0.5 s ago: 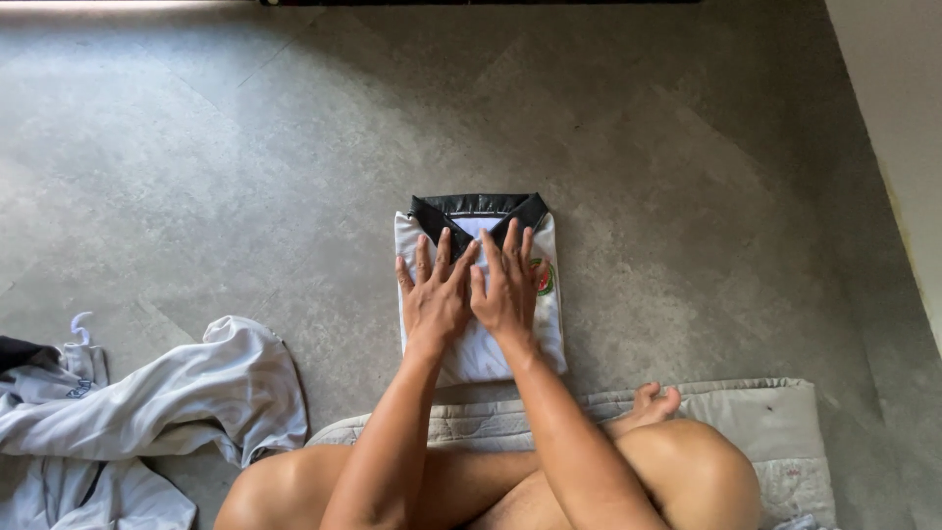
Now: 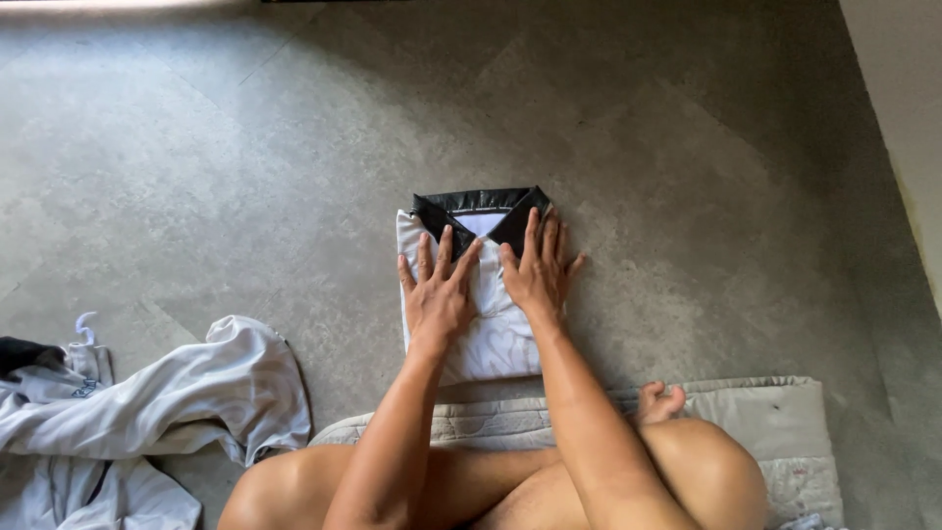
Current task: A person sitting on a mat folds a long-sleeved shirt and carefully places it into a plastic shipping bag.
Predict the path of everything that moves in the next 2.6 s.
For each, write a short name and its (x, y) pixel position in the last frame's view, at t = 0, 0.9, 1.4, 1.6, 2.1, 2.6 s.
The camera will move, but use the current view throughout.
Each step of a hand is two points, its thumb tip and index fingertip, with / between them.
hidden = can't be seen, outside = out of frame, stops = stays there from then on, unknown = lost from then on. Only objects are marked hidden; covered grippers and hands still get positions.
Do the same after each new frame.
left hand: (460, 283)/(477, 241) (473, 286)/(476, 241) (470, 292)/(477, 243) (466, 280)/(477, 243) (403, 277)/(371, 253) (426, 302)/(408, 304)
right hand: (502, 249)/(533, 211) (476, 293)/(475, 262) (475, 302)/(473, 266) (474, 303)/(473, 266) (551, 264)/(563, 244) (543, 282)/(550, 276)

